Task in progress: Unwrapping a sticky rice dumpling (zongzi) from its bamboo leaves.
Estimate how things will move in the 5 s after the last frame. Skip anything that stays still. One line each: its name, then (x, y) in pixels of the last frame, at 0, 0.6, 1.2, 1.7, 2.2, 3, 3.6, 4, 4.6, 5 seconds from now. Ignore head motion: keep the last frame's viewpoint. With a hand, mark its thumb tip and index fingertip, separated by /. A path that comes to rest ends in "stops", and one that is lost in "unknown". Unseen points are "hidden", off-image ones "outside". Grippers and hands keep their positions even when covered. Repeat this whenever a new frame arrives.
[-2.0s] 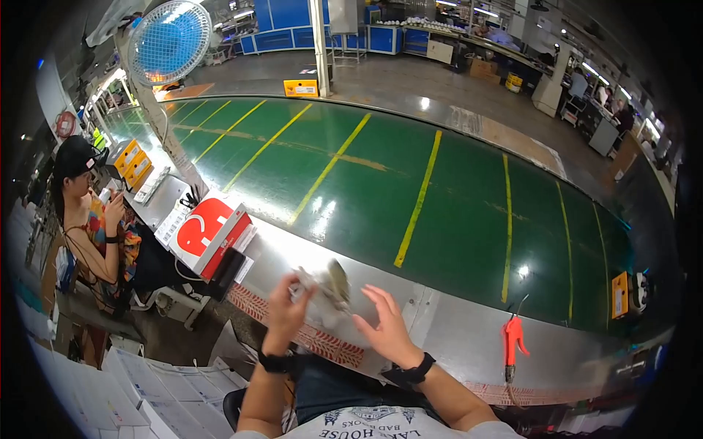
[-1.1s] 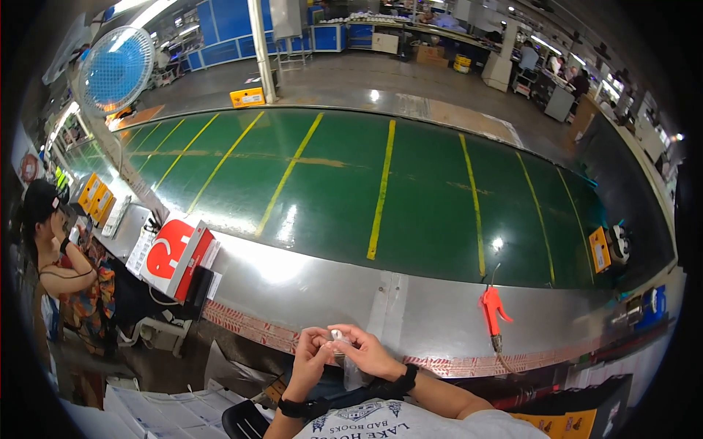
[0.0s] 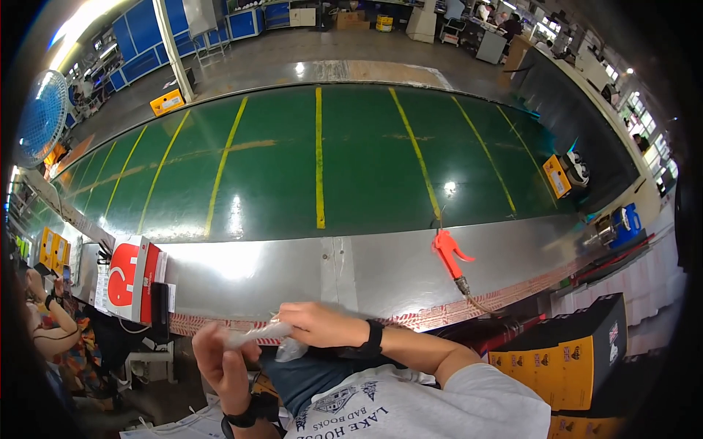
clear plastic bag: (277, 338) (284, 327) (244, 332) (259, 327) (262, 340) (261, 340) (284, 333) (269, 327) (276, 336) (276, 336)
leaf-wrapped rice dumpling: hidden hidden hidden hidden hidden (272, 320) (287, 330) (283, 326) (291, 327) (288, 320)
left hand: (232, 352)/(215, 325) (290, 334)/(289, 329) (270, 316)/(274, 308) (259, 323)/(258, 311) (271, 334)/(267, 323) (237, 340)/(245, 332) (237, 336)/(245, 333) (250, 337)/(257, 329) (251, 338)/(226, 327) (284, 336)/(286, 328)
right hand: (290, 329)/(279, 325) (259, 345)/(250, 341) (282, 345)/(266, 306) (298, 298)/(300, 298) (296, 338)/(298, 330) (313, 342)/(317, 331) (332, 294)/(329, 291) (301, 344)/(295, 339) (306, 332)/(309, 326) (308, 328)/(311, 323)

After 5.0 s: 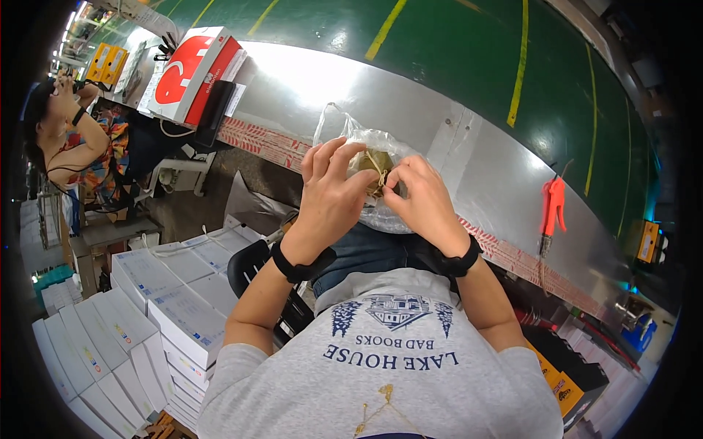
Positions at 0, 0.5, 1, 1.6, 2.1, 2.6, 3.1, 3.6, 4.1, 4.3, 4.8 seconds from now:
leaf-wrapped rice dumpling: (373, 170) (379, 172) (381, 175) (394, 177) (394, 179) (384, 203) (386, 195) (388, 129) stops
beige string: (377, 171) (379, 172) (384, 176) (399, 166) (409, 158) (405, 171) (408, 133) (427, 89) (492, 104) (447, 68) (404, 100)
left hand: (359, 186)/(368, 178) (364, 187)/(367, 174) (364, 183)/(363, 171) (387, 181)/(391, 164) (365, 189)/(361, 186) (346, 156)/(345, 152) (360, 132)/(358, 128) (373, 81)/(375, 79) (358, 66)/(355, 58) (383, 46)/(379, 30) (398, 143)/(399, 102)
right hand: (391, 190)/(397, 186) (385, 189)/(392, 180) (406, 178)/(409, 178) (414, 162)/(415, 162) (465, 126)/(461, 127) (497, 89)/(488, 88) (490, 63)/(482, 61) (527, 65)/(517, 59) (593, 95)/(579, 72) (488, 91)/(489, 78) (407, 113)/(415, 92)

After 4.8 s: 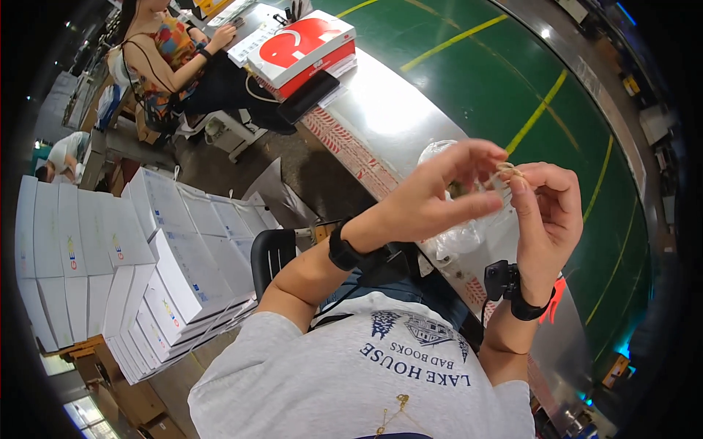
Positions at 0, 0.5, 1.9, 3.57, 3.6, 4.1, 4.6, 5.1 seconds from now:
clear plastic bag: (450, 225) (450, 225) (450, 225) (450, 225) (450, 225) (436, 215) (434, 212) (444, 211)
leaf-wrapped rice dumpling: (454, 185) (454, 185) (454, 185) (454, 185) (454, 185) (435, 191) (432, 186) (457, 180)
beige string: (505, 173) (376, 164) hidden hidden hidden hidden hidden hidden
left hand: (492, 200)/(502, 174) (347, 151)/(374, 155) (336, 158)/(336, 160) (378, 170)/(377, 162) (403, 181)/(400, 169) (425, 165)/(411, 145) (414, 160)/(420, 165) (413, 164)/(424, 169)
right hand: (510, 184)/(522, 174) (434, 183)/(442, 169) (461, 211)/(459, 202) (456, 245)/(456, 235) (446, 253)/(446, 241) (442, 179)/(442, 174) (437, 176)/(440, 171) (477, 157)/(477, 159)

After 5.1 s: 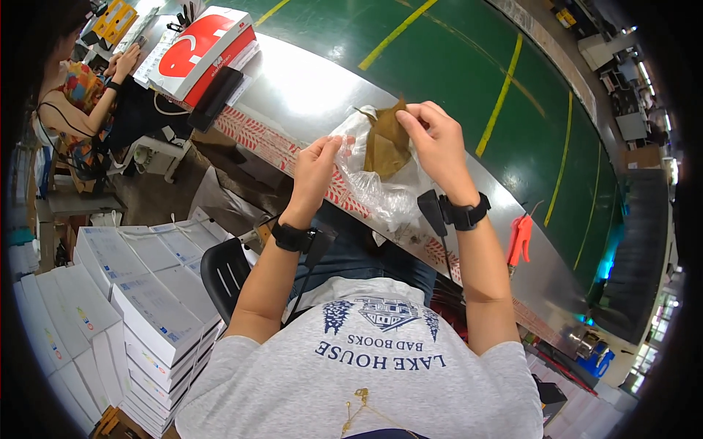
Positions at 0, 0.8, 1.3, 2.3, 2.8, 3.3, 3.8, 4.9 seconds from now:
clear plastic bag: (379, 181) (373, 169) (413, 188) stops
leaf-wrapped rice dumpling: (387, 145) (375, 141) (383, 152) (374, 178) (373, 170) (385, 175) (398, 171) (414, 157)
left hand: (336, 139)/(350, 141) (340, 134)/(341, 122) (349, 122)/(349, 110) (376, 155)/(375, 149) (343, 175)/(357, 145) (344, 148)/(342, 143) (332, 143)/(333, 139) (345, 150)/(348, 145)
right hand: (402, 116)/(403, 117) (379, 137)/(379, 129) (407, 205)/(405, 194) (385, 167)/(386, 154) (400, 174)/(400, 164) (422, 179)/(421, 170) (457, 180)/(455, 170) (479, 142)/(476, 135)

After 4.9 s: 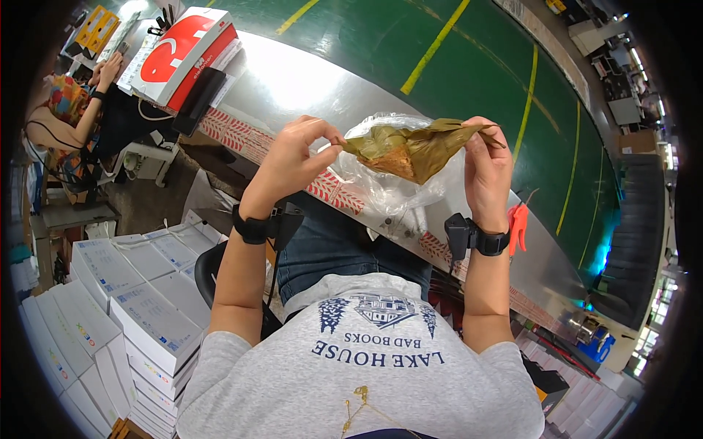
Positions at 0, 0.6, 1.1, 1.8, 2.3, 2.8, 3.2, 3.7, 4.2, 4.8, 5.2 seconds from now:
leaf-wrapped rice dumpling: (404, 150) (408, 153) (413, 150) (417, 152) (418, 157) (420, 165) (419, 162) (418, 161) (431, 155) (431, 150) (436, 158)
left hand: (333, 147)/(335, 141) (380, 137)/(380, 132) (398, 123)/(398, 118) (402, 120)/(401, 116) (403, 129)/(402, 125) (404, 132)/(405, 128) (404, 127)/(400, 122) (418, 134)/(414, 128) (410, 121)/(406, 118) (392, 121)/(388, 120) (425, 119)/(418, 116)
right hand: (472, 134)/(469, 127) (449, 133)/(448, 131) (454, 133)/(451, 130) (462, 139)/(461, 134) (461, 147)/(459, 141) (461, 152)/(460, 145) (463, 151)/(461, 145) (454, 149)/(452, 141) (491, 139)/(487, 133) (503, 139)/(496, 129) (489, 141)/(486, 137)

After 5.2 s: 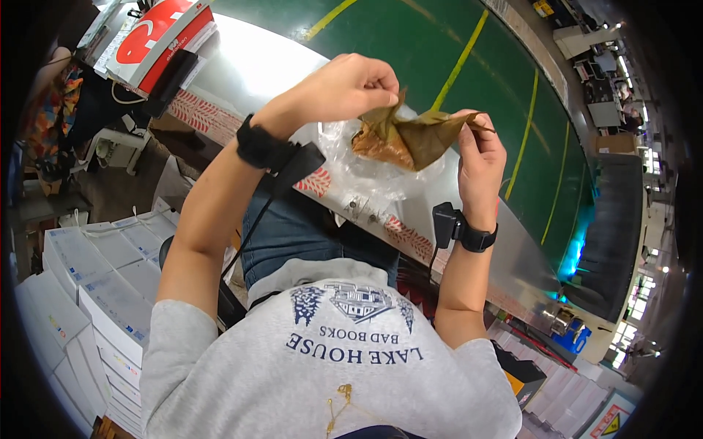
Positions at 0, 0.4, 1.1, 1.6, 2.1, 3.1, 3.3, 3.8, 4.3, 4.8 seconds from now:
clear plastic bag: (379, 165) (379, 165) (379, 165) (379, 165) (390, 146) (384, 137) (382, 137) (377, 135) (373, 142) (382, 141)
leaf-wrapped rice dumpling: (402, 139) (402, 137) (406, 132) (414, 134) (420, 128) (423, 123) (424, 123) (423, 121) (421, 127) (407, 127)
left hand: (392, 99)/(385, 97) (415, 92)/(406, 87) (444, 98)/(437, 93) (375, 68)/(360, 72) (346, 125)/(350, 126) (352, 126)/(357, 121) (356, 126)/(361, 123) (349, 121)/(352, 116) (338, 121)/(346, 120) (362, 135)/(352, 130)
right hand: (458, 124)/(456, 119) (456, 126)/(452, 119) (447, 114)/(446, 105) (456, 123)/(455, 119) (461, 119)/(461, 114) (465, 115)/(470, 107) (471, 118)/(474, 112) (468, 120)/(471, 111) (468, 115)/(467, 109) (438, 127)/(439, 120)

